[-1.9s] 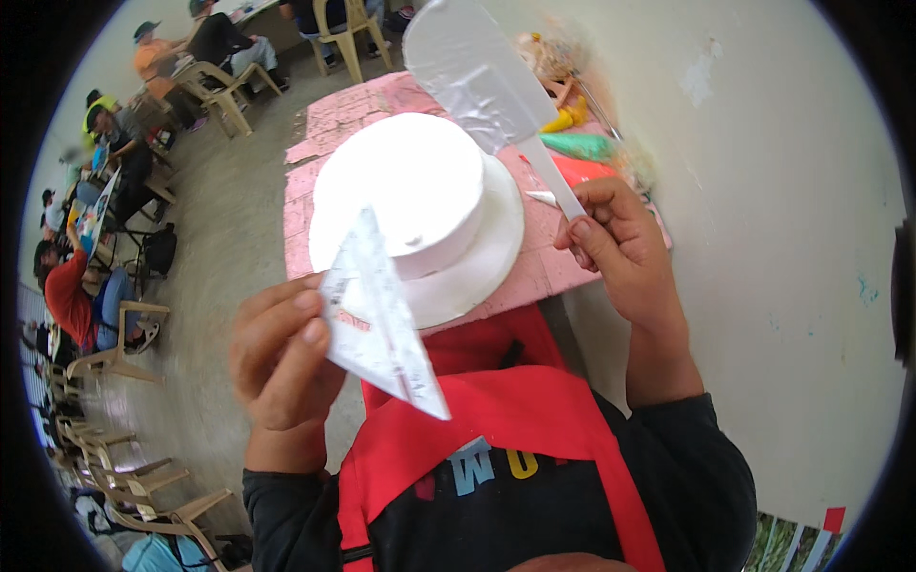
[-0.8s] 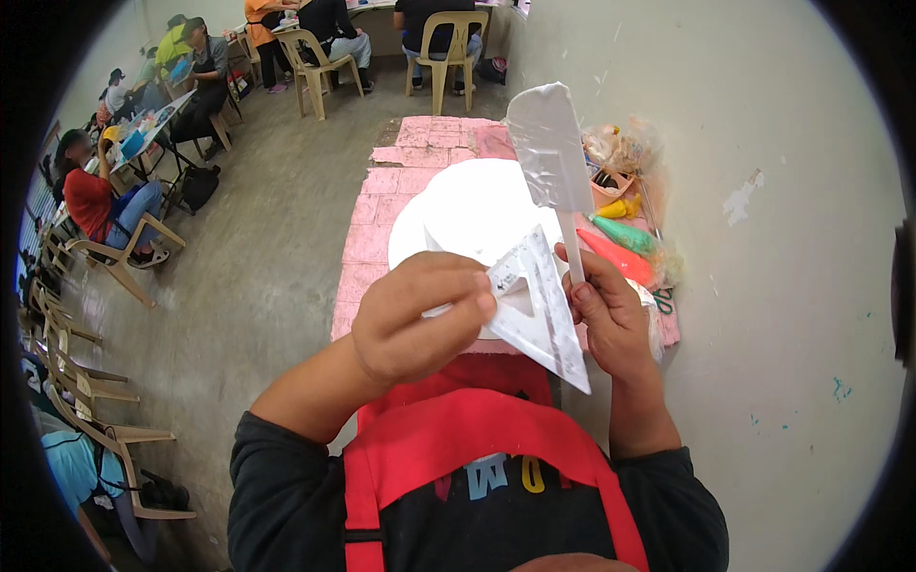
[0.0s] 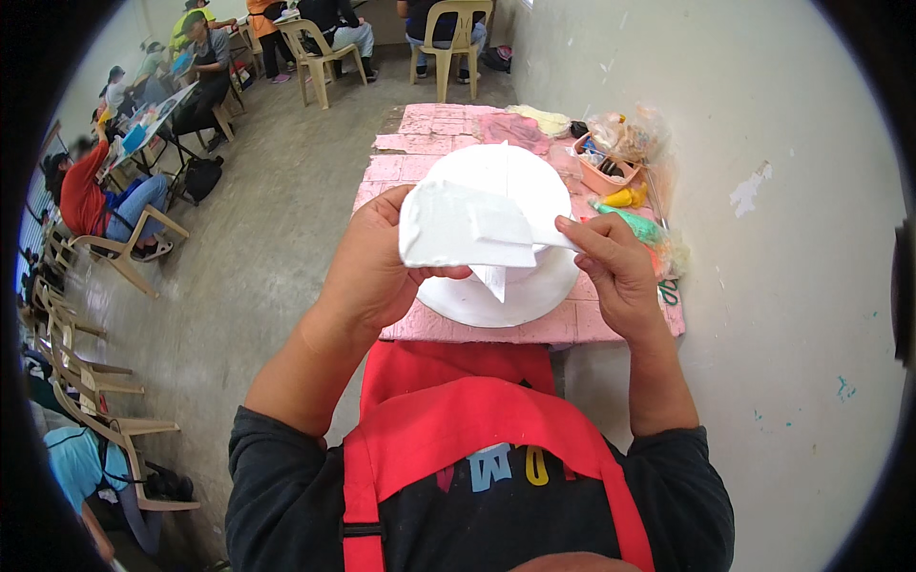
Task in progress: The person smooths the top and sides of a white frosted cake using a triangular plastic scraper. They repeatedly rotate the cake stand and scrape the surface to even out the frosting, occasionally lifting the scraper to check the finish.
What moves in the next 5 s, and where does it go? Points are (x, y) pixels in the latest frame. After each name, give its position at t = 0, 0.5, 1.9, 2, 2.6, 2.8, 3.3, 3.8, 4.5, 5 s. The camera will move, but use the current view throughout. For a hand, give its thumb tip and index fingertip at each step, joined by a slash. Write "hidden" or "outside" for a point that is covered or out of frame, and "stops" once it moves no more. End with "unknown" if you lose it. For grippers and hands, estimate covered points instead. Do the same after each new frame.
clear triangular plastic scraper: (491, 277) (485, 298) (452, 224) (452, 224) (432, 166) (437, 167) (449, 180) (354, 210) (349, 235) (347, 236)
white plastic spatula: (498, 229) (485, 253) (579, 235) (586, 228) (530, 252) (530, 241) (530, 209) (583, 188) (555, 220) (551, 208)
left hand: (445, 216)/(453, 198) (438, 221)/(442, 209) (414, 213)/(421, 207) (413, 211)/(420, 207) (404, 197)/(398, 199) (406, 206)/(402, 209) (426, 225)/(420, 219) (331, 240)/(324, 235) (323, 259)/(319, 254) (324, 262)/(320, 256)
right hand: (578, 257)/(558, 220) (581, 270)/(554, 238) (654, 276)/(635, 239) (655, 278)/(639, 239) (626, 318)/(606, 273) (620, 314)/(602, 269) (619, 297)/(607, 253) (674, 245)/(659, 222) (636, 203)/(630, 195) (631, 195)/(627, 187)

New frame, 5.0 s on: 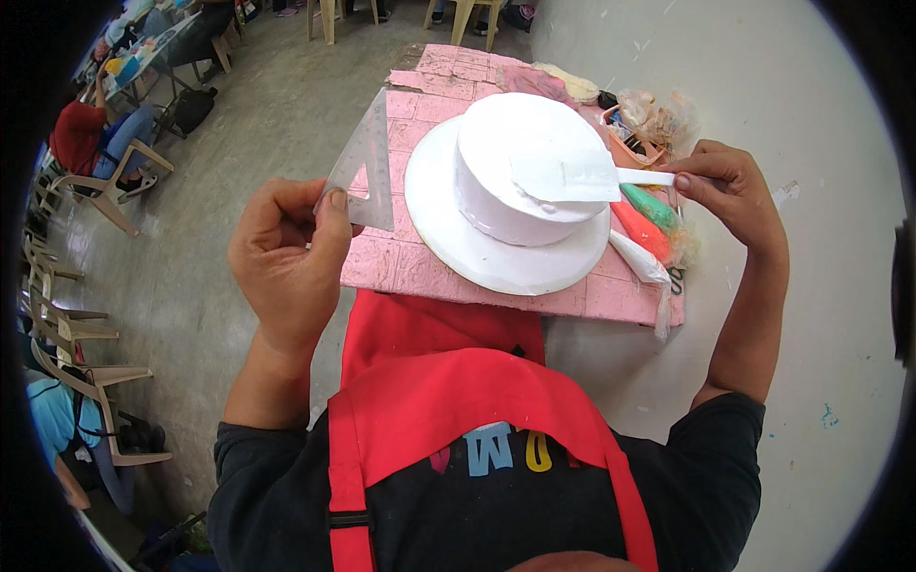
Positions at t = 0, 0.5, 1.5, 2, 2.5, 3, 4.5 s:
clear triangular plastic scraper: (366, 172) (368, 173) (369, 176) (371, 177) (371, 176) (374, 173) (513, 211)
white plastic spatula: (590, 176) (586, 186) (592, 179) (592, 186) (600, 159) (615, 154) (586, 219)
left hand: (334, 200)/(329, 193) (335, 200)/(331, 193) (336, 205)/(332, 198) (337, 205)/(333, 198) (336, 202)/(332, 197) (335, 195)/(329, 187) (478, 176)/(469, 174)
right hand: (678, 182)/(672, 173) (675, 188)/(669, 178) (678, 185)/(674, 174) (679, 190)/(675, 180) (686, 180)/(678, 169) (692, 213)/(674, 205) (655, 258)/(647, 221)

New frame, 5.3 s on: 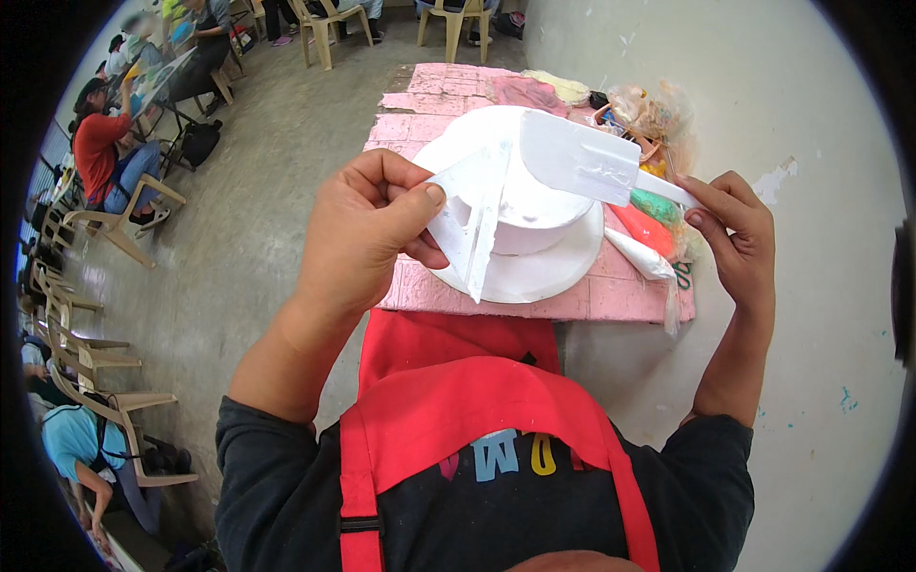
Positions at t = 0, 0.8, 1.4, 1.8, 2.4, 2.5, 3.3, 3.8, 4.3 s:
clear triangular plastic scraper: (469, 212) (465, 217) (413, 154) (420, 178) (460, 190) (461, 190) (444, 189) (421, 190) (413, 182)
white plastic spatula: (604, 167) (572, 189) (601, 182) (586, 183) (580, 193) (581, 193) (590, 184) (604, 178) (607, 184)
left hand: (437, 190)/(430, 188) (442, 180)/(433, 181) (377, 151)/(375, 153) (371, 209)/(372, 195) (416, 226)/(443, 195) (421, 219)/(444, 197) (411, 211)/(433, 195) (391, 217)/(408, 198) (385, 203)/(398, 194)

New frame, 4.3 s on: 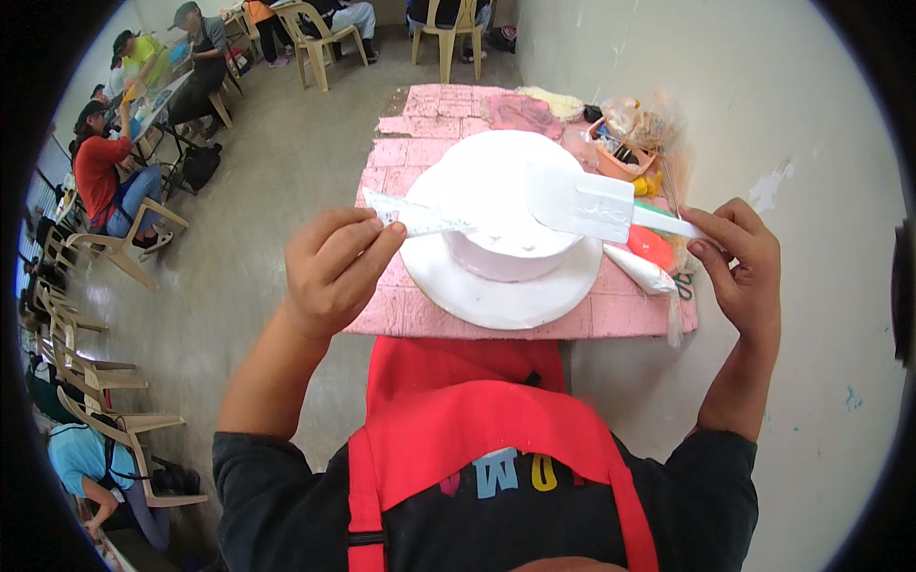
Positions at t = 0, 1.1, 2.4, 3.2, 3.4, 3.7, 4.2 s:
clear triangular plastic scraper: (411, 216) (346, 196) (535, 208) (713, 180) (728, 180) (695, 189) (680, 232)
white plastic spatula: (603, 207) (641, 146) (622, 147) stops
left hand: (384, 237)/(396, 229) (310, 225)/(310, 212) (524, 268)/(524, 235) (393, 280)/(393, 265) (366, 262)/(365, 254) (401, 278)/(398, 270) (412, 273)/(422, 271)
right hand: (697, 246)/(691, 207) (672, 196)/(674, 183) (566, 293)/(575, 247) (737, 197)/(725, 177) (750, 197)/(746, 179) (724, 206)/(721, 192) (695, 244)/(702, 222)

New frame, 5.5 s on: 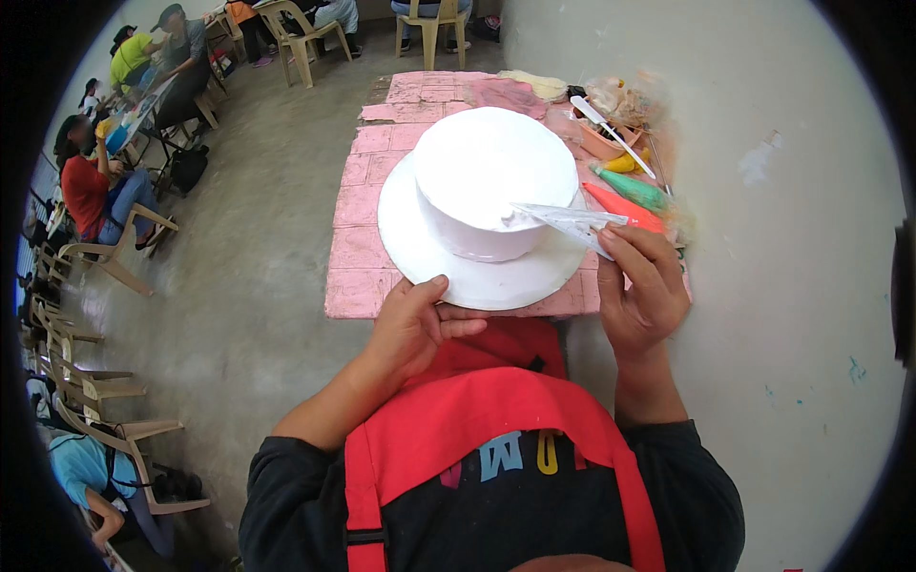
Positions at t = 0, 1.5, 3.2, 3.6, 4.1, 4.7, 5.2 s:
clear triangular plastic scraper: (575, 225) (565, 235) (595, 220) (616, 210) (622, 172) (565, 155) (503, 204)
left hand: (445, 282)/(456, 265) (459, 290)/(478, 295) (443, 288)/(463, 294) (433, 283)/(442, 283) (420, 275)/(430, 276) stops
right hand: (605, 251)/(610, 232) (589, 268)/(590, 248) (619, 252)/(623, 231) (648, 204)/(643, 180) (663, 172)/(640, 138) (593, 142)/(586, 121) (509, 190)/(497, 165)

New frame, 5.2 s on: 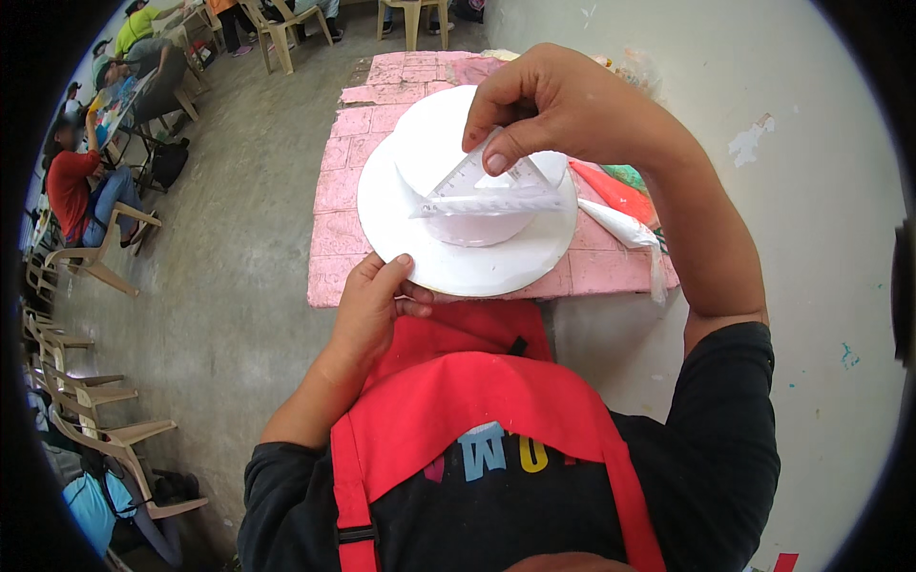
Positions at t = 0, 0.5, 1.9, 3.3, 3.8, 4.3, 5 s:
clear triangular plastic scraper: (487, 183) (486, 184) (532, 115) (564, 174) (577, 173) (539, 170) (541, 160)
left hand: (404, 255)/(417, 257) (404, 255)/(418, 257) (429, 270)/(445, 257) (461, 284)/(485, 284) (461, 283)/(485, 285) (458, 283)/(480, 285) (446, 278)/(467, 281)
right hand: (493, 168)/(480, 143) (485, 165)/(471, 144) (555, 85)/(534, 54) (594, 178)/(591, 159) (606, 179)/(603, 161) (570, 172)/(569, 151) (577, 155)/(566, 134)

